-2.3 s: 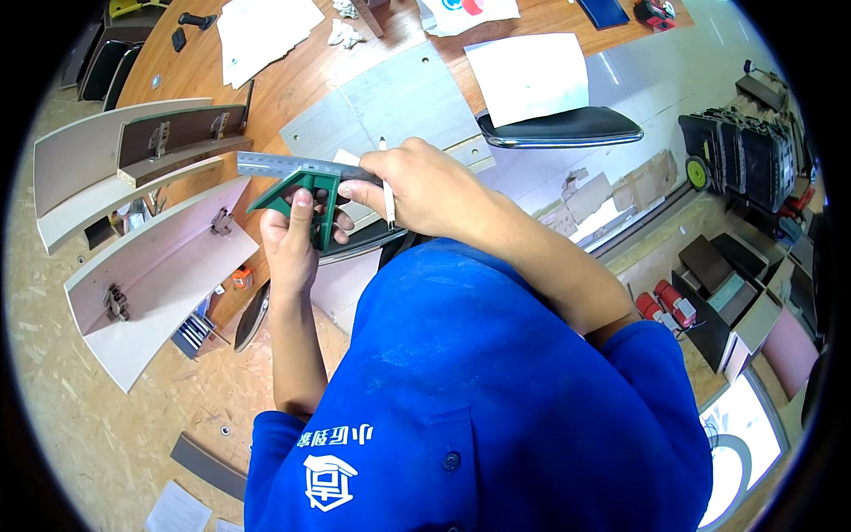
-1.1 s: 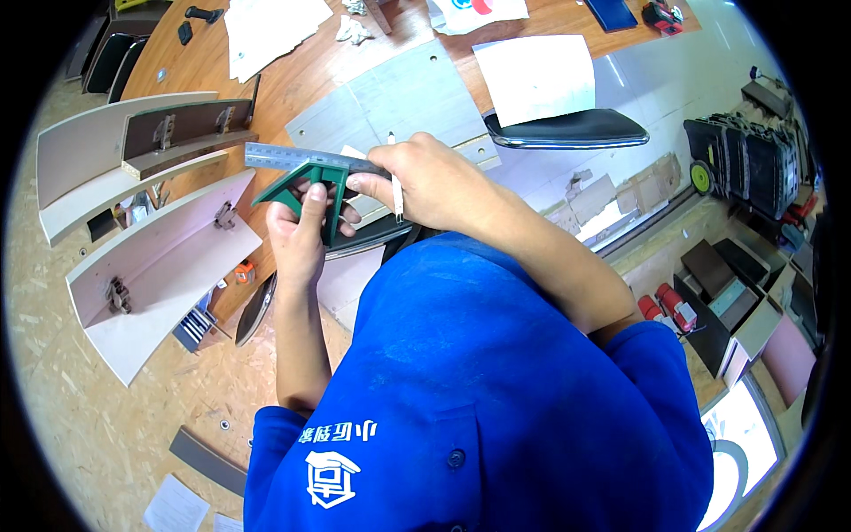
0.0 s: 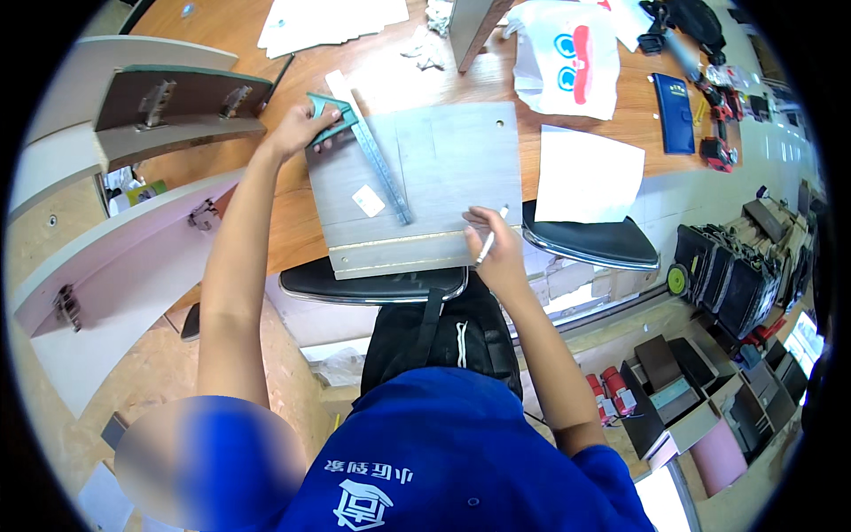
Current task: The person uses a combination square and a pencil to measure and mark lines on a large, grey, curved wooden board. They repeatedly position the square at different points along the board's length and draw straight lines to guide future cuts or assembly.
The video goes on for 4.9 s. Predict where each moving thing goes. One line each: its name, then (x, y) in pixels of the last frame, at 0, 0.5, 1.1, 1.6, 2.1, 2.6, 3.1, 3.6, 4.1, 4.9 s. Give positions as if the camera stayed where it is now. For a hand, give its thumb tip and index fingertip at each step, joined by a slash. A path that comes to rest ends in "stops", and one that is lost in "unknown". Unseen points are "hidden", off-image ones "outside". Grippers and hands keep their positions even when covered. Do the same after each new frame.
green combination square with steel ruler: (354, 126) (379, 116) stops
white pencil: (491, 237) (429, 254) (424, 249) (426, 248) (428, 248) (437, 242) (435, 244) stops
left hand: (340, 111)/(337, 125) (372, 104)/(354, 99) (372, 101)/(352, 88) (395, 131)/(369, 101) (398, 136)/(372, 106) (401, 146)/(371, 104) (403, 147)/(372, 97) (403, 155)/(372, 102) (399, 165)/(368, 102) (400, 162)/(369, 102)
right hand: (466, 231)/(473, 211) (420, 257)/(411, 242) (421, 251)/(409, 238) (423, 250)/(412, 239) (423, 250)/(415, 239) (431, 242)/(422, 232) (428, 243)/(420, 233) (424, 251)/(417, 239) stops

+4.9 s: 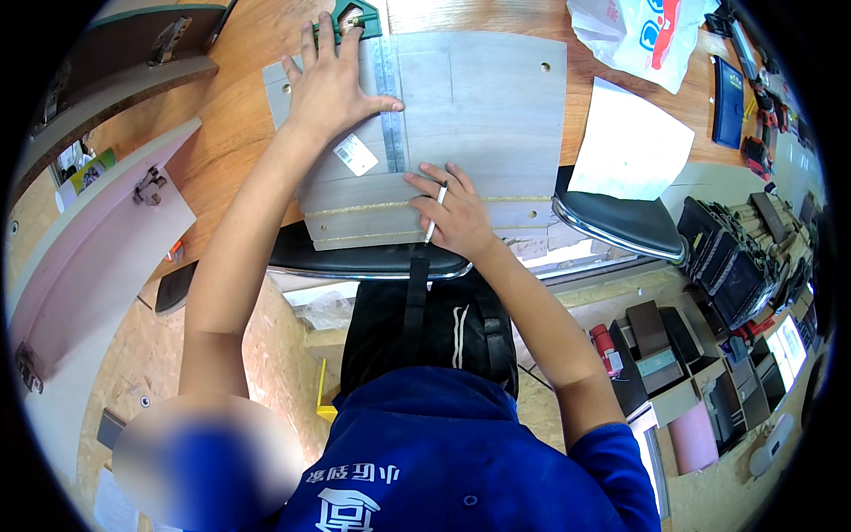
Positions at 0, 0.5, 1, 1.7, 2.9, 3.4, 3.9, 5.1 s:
green combination square with steel ruler: (378, 40) (385, 55) (388, 68) (384, 52) stops
white pencil: (436, 213) (452, 206) (446, 184) (443, 188) (442, 178) (441, 131) (445, 140) (444, 139)
left hand: (396, 101)/(356, 22) (396, 102)/(351, 23) (398, 103)/(350, 23) (397, 102)/(350, 23) (396, 136)/(388, 53) (393, 135)/(388, 55) (392, 137)/(384, 55) (386, 134)/(384, 53)
right hand: (425, 214)/(419, 204) (428, 203)/(425, 180) (422, 177)/(440, 181) (424, 184)/(434, 181) (422, 174)/(433, 172) (418, 128)/(429, 126) (425, 136)/(434, 133) (425, 133)/(433, 132)

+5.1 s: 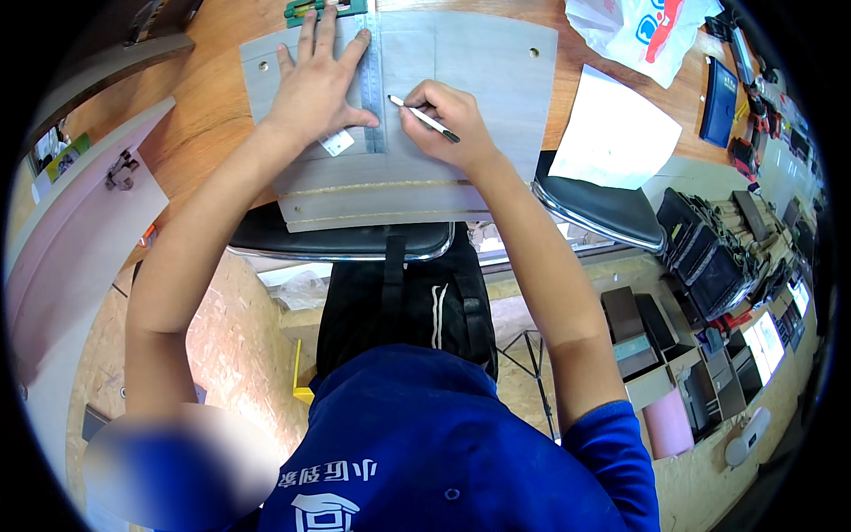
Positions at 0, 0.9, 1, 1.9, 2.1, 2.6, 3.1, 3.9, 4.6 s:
white pencil: (424, 118) (425, 122) (427, 126) (421, 141) (422, 97) (419, 130) (424, 75) (420, 136) (420, 116)
right hand: (405, 113)/(413, 112) (404, 116)/(414, 114) (404, 122)/(415, 121) (397, 142)/(407, 138) (394, 96)/(403, 94) (397, 127)/(407, 128) (396, 71)/(406, 72) (397, 129)/(408, 131) (395, 106)/(406, 108)

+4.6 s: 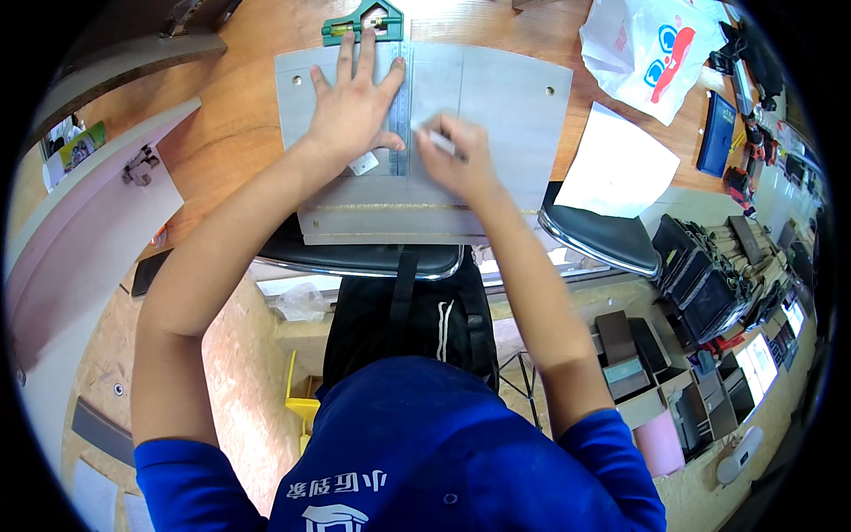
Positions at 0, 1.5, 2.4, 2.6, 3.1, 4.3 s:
green combination square with steel ruler: (398, 48) (399, 45) (401, 45) (398, 48) (403, 44) (356, 12)
white pencil: (441, 142) (440, 61) (442, 100) (431, 199) (455, 40) (507, 333)
left hand: (393, 140)/(400, 60) (397, 141)/(402, 58) (396, 141)/(401, 61) (396, 142)/(400, 62) (397, 138)/(406, 59) (335, 13)/outside
right hand: (419, 131)/(429, 134) (423, 58)/(432, 61) (422, 88)/(431, 93) (415, 182)/(424, 188) (435, 26)/(440, 32) (510, 327)/(510, 321)

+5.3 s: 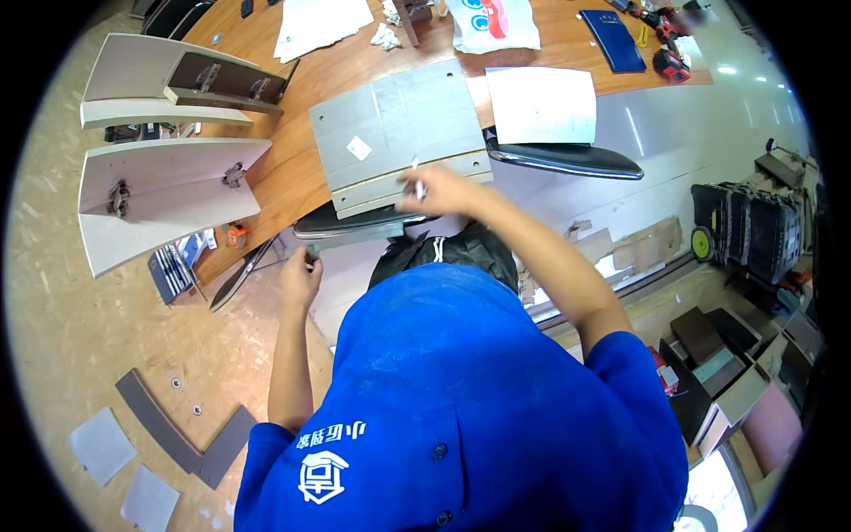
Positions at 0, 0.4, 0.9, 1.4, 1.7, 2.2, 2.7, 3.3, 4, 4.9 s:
green combination square with steel ruler: (310, 251) (303, 242) (278, 218) (287, 172) (308, 175) (303, 243) (300, 193) (286, 179) (332, 154) (334, 154)
white pencil: (419, 184) (361, 244) (333, 248) (371, 210) (469, 190) (469, 139) (478, 155) (413, 188) (401, 160) (390, 208)
left hand: (317, 262)/(311, 260) (310, 255)/(304, 254) (287, 245)/(299, 238) (316, 185)/(321, 196) (328, 190)/(324, 205) (323, 257)/(324, 267) (310, 219)/(307, 233) (298, 197)/(307, 206) (341, 177)/(350, 183) (355, 184)/(358, 184)
right hand: (401, 208)/(400, 183) (350, 263)/(356, 248) (319, 254)/(323, 241) (350, 225)/(353, 205) (451, 189)/(455, 177) (460, 149)/(456, 131) (466, 163)/(463, 147) (404, 207)/(405, 177) (391, 179)/(392, 149) (375, 210)/(376, 201)

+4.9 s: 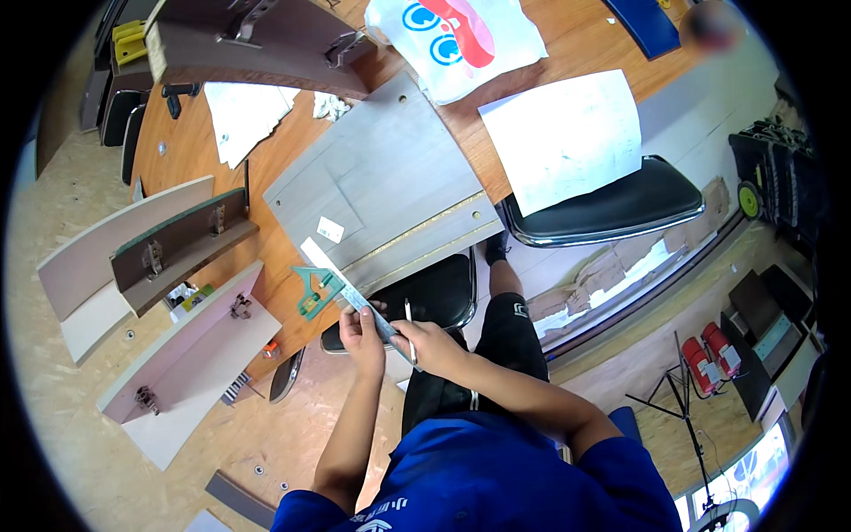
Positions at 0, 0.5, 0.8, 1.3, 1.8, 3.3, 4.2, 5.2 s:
green combination square with steel ruler: (328, 283) (337, 253) (354, 259) (369, 259) (375, 253) (358, 238) (337, 245) (329, 295)
white pencil: (410, 332) (405, 313) (414, 319) (427, 319) (443, 262) (416, 257) (402, 287) (400, 301)
left hand: (364, 308)/(368, 304) (322, 261)/(298, 241) (353, 268)/(336, 238) (371, 266)/(356, 236) (371, 263)/(362, 236) (350, 248)/(344, 218) (323, 253)/(302, 231) (332, 303)/(336, 301)
right hand: (393, 341)/(392, 328) (391, 318)/(399, 312) (402, 327)/(408, 319) (418, 333)/(418, 302) (435, 274)/(419, 248) (402, 269)/(393, 251) (382, 298)/(378, 265) (386, 321)/(375, 297)

